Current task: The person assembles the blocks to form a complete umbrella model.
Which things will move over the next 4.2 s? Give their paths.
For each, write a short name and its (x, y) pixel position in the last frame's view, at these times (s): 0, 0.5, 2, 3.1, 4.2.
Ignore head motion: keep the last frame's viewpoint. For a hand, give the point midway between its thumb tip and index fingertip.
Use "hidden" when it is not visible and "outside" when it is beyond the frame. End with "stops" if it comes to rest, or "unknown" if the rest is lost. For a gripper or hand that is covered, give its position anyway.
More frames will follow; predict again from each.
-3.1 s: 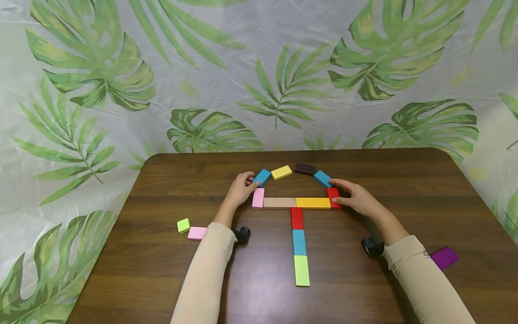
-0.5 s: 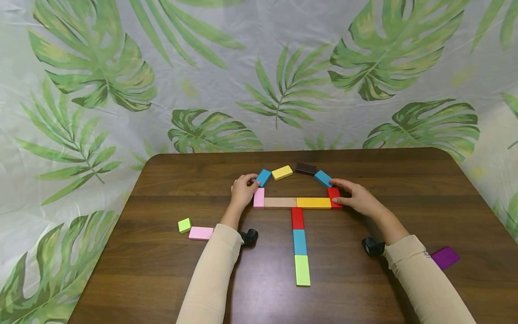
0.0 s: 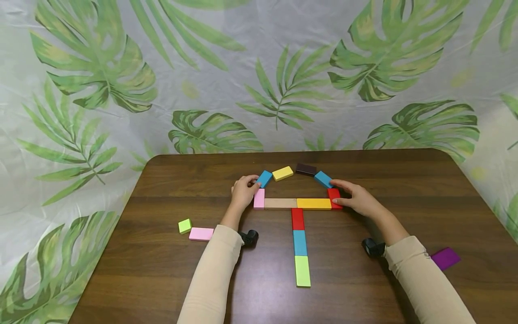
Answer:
left hand: (263, 179) (263, 179) (267, 177) (282, 174) (282, 172)

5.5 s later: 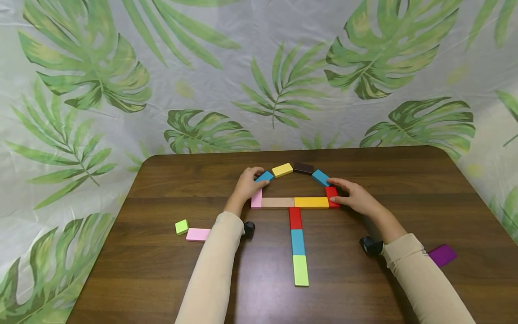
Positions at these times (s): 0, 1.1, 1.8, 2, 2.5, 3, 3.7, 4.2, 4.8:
left hand: (270, 175) (269, 176) (269, 174) (267, 172) (259, 163) (238, 178) (215, 210) (206, 225) (201, 232)

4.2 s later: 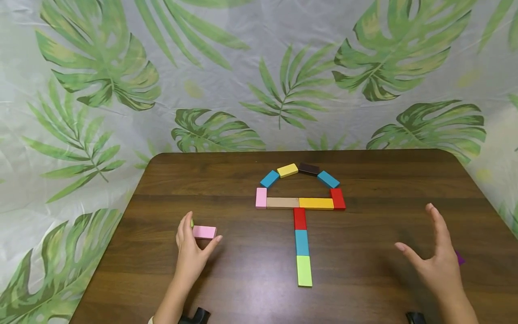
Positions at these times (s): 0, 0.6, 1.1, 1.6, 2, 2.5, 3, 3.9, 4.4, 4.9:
pink rectangular block: (205, 232) (205, 232) (205, 232) (202, 233) (203, 232) (204, 231) (211, 232) (247, 249) (265, 260) (271, 269)
purple rectangular block: (461, 259) (461, 259) (461, 259) (446, 262) (445, 261) (440, 253) (425, 249) (360, 263) (332, 283) (314, 300)
left hand: (211, 223) (205, 230) (209, 232) (206, 231) (207, 231) (209, 230) (216, 230) (251, 246) (267, 257) (273, 266)
right hand: (413, 226) (443, 244) (451, 250) (448, 253) (448, 253) (442, 250) (424, 245) (359, 263) (330, 281) (313, 297)

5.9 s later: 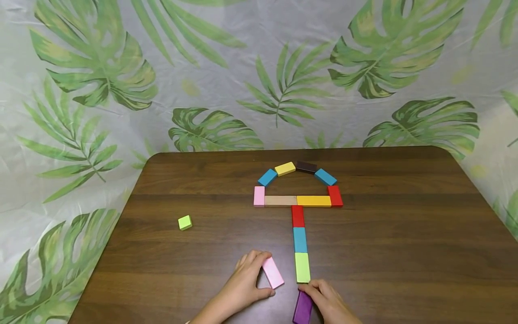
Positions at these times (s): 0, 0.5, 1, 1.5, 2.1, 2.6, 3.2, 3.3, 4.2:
pink rectangular block: (273, 273) (273, 274) (274, 278) (277, 281) stops
left hand: (276, 271) (276, 268) (278, 272) (280, 275) (283, 277) (283, 276) (277, 264) (273, 259) (214, 222)
right hand: (300, 306) (304, 304) (300, 299) (299, 299) (298, 299) (298, 292) stops

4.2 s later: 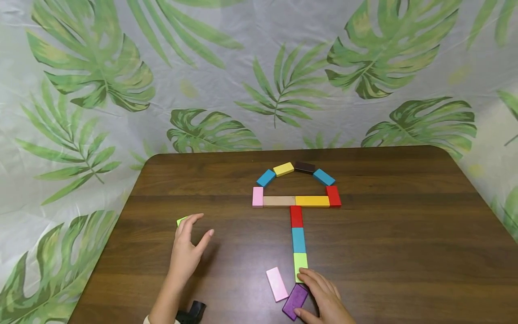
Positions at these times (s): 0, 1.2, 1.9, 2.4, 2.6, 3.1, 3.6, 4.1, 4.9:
small lime green cube: (180, 221) (184, 223) (188, 221) (202, 217) (210, 217) (237, 229) (254, 237) (265, 244) (268, 252)
left hand: (213, 223) (191, 220) (195, 218) (210, 217) (218, 217) (245, 228) (263, 237) (272, 242) (276, 249)

